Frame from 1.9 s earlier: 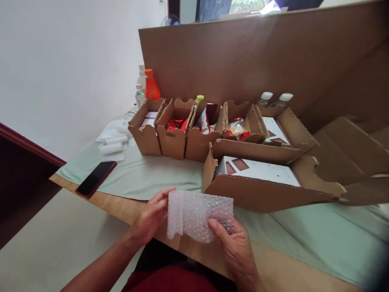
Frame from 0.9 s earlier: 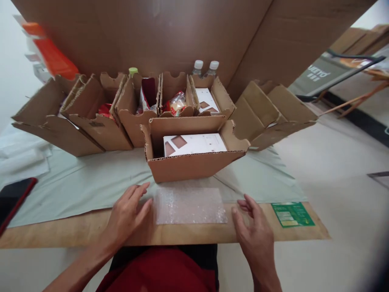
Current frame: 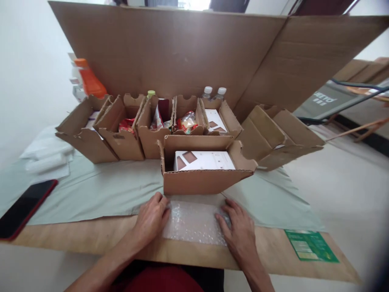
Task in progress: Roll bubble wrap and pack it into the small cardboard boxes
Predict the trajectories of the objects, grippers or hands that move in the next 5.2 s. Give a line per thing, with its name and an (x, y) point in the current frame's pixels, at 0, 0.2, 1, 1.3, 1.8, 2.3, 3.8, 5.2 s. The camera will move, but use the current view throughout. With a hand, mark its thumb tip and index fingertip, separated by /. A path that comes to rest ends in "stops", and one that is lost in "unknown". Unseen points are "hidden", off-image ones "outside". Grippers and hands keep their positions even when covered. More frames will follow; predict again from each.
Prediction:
bubble wrap strip: (194, 221) (194, 229) (205, 230) (200, 234) (200, 235) (204, 235) (192, 244) (173, 150)
left hand: (164, 208)/(168, 206) (163, 221)/(168, 214) (174, 257)/(186, 244) (176, 267)/(179, 275) (184, 251)/(184, 255) (191, 263)/(198, 250) (194, 245)/(197, 235) (163, 217)/(171, 214)
right hand: (220, 212)/(220, 208) (221, 213)/(221, 215) (197, 261)/(188, 257) (200, 265)/(194, 262) (209, 257)/(206, 245) (216, 266)/(205, 261) (211, 248)/(209, 235) (171, 147)/(168, 145)

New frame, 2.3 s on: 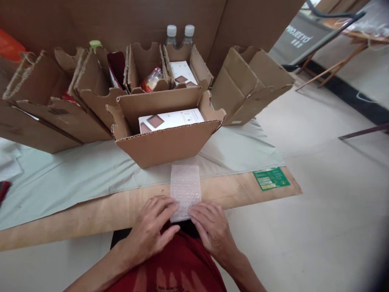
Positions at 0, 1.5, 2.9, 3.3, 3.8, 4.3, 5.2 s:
bubble wrap strip: (185, 193) (174, 203) (137, 117) (142, 131) (138, 134) hidden hidden
small cardboard box with white carton: (167, 127) (167, 127) (167, 127) (167, 127) (174, 127) (133, 128) (217, 140)
left hand: (174, 217)/(179, 206) (171, 203)/(177, 194) (139, 187)/(152, 183) (140, 179)/(148, 175) (141, 158)/(126, 135) (116, 170)/(103, 149) (199, 197)/(178, 158)
right hand: (196, 214)/(186, 212) (189, 201)/(187, 191) (128, 111)/(127, 110) (132, 116)/(130, 115) (196, 141)/(202, 132) (175, 142)/(179, 133) (264, 133)/(248, 119)

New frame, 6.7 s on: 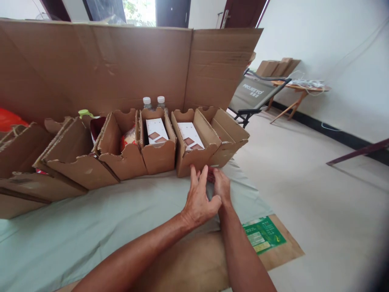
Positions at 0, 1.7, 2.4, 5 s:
small cardboard box with white carton: (193, 143) (183, 138) stops
small cardboard box with white carton: (158, 141) (165, 213) (124, 216) (89, 192)
left hand: (217, 198)/(206, 168) outside/(109, 250) (85, 255)/(94, 185) outside
right hand: (214, 166)/(208, 169) (188, 210)/(177, 201) (118, 227)/(92, 207) (120, 285)/(129, 236)

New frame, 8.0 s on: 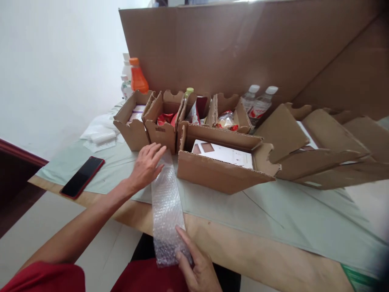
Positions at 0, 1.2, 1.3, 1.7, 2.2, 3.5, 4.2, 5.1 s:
bubble wrap strip: (167, 209) (162, 188) (162, 190) (162, 190) (163, 195) (160, 221) (232, 138) (201, 144)
small cardboard box with white carton: (224, 161) (224, 161) (224, 161) (224, 161) (224, 161) (224, 161) (224, 161) (216, 160)
left hand: (160, 164)/(164, 149) (154, 219)/(157, 202) (154, 225)/(160, 211) (152, 210)/(155, 200) (153, 210)/(155, 202) (156, 221)/(161, 210) (182, 166)/(185, 148) (181, 162)/(186, 161)
right hand: (179, 251)/(174, 228) (180, 219)/(168, 216) (176, 217)/(167, 216) (176, 220)/(167, 212) (177, 218)/(171, 207) (173, 226)/(175, 207) (244, 133)/(238, 132) (189, 144)/(190, 147)

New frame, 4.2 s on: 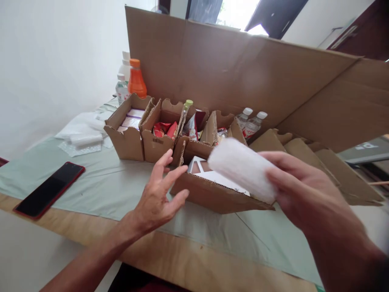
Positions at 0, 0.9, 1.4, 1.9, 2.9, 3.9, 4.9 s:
bubble wrap strip: (242, 169) (203, 166) (190, 165) (195, 177) (222, 216) hidden hidden
small cardboard box with white carton: (218, 182) (215, 183) (223, 181) (239, 198) (251, 208) (256, 181) (252, 150)
small cardboard box with red and clear snack bag: (222, 130) (222, 130) (222, 130) (222, 130) (222, 130) (222, 130) (223, 147)
left hand: (182, 189)/(188, 170) (180, 184)/(186, 183) (168, 190)/(158, 163) (203, 216)/(192, 175) (231, 284)/(228, 230) (262, 263)/(274, 226) (206, 261)/(213, 252)
right hand: (257, 168)/(246, 161) (188, 161)/(188, 164) (308, 209)/(297, 200) (251, 226)/(250, 213) (291, 222)/(280, 199) (301, 214)/(266, 198) (228, 161)/(223, 157)

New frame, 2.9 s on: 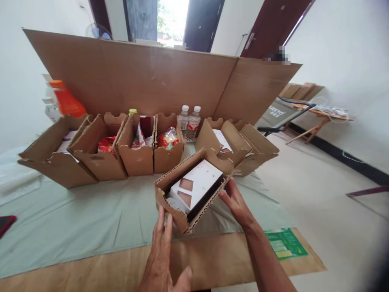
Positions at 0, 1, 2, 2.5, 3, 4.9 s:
bubble wrap strip: (7, 180) (7, 180) (7, 180) (7, 180) hidden outside
small cardboard box with white carton: (193, 188) (199, 164) (195, 138) stops
small cardboard box with red and clear snack bag: (168, 142) (168, 142) (170, 142) (197, 203) (208, 205) (212, 172)
left hand: (185, 262)/(170, 215) (212, 230)/(209, 196) (167, 252)/(174, 241) (147, 239)/(153, 232) (175, 223)/(166, 193) (9, 180)/(13, 173)
right hand: (218, 188)/(215, 172) (230, 178)/(211, 174) (171, 153)/(169, 152) (228, 240)/(221, 238) (220, 239)/(224, 230) unknown

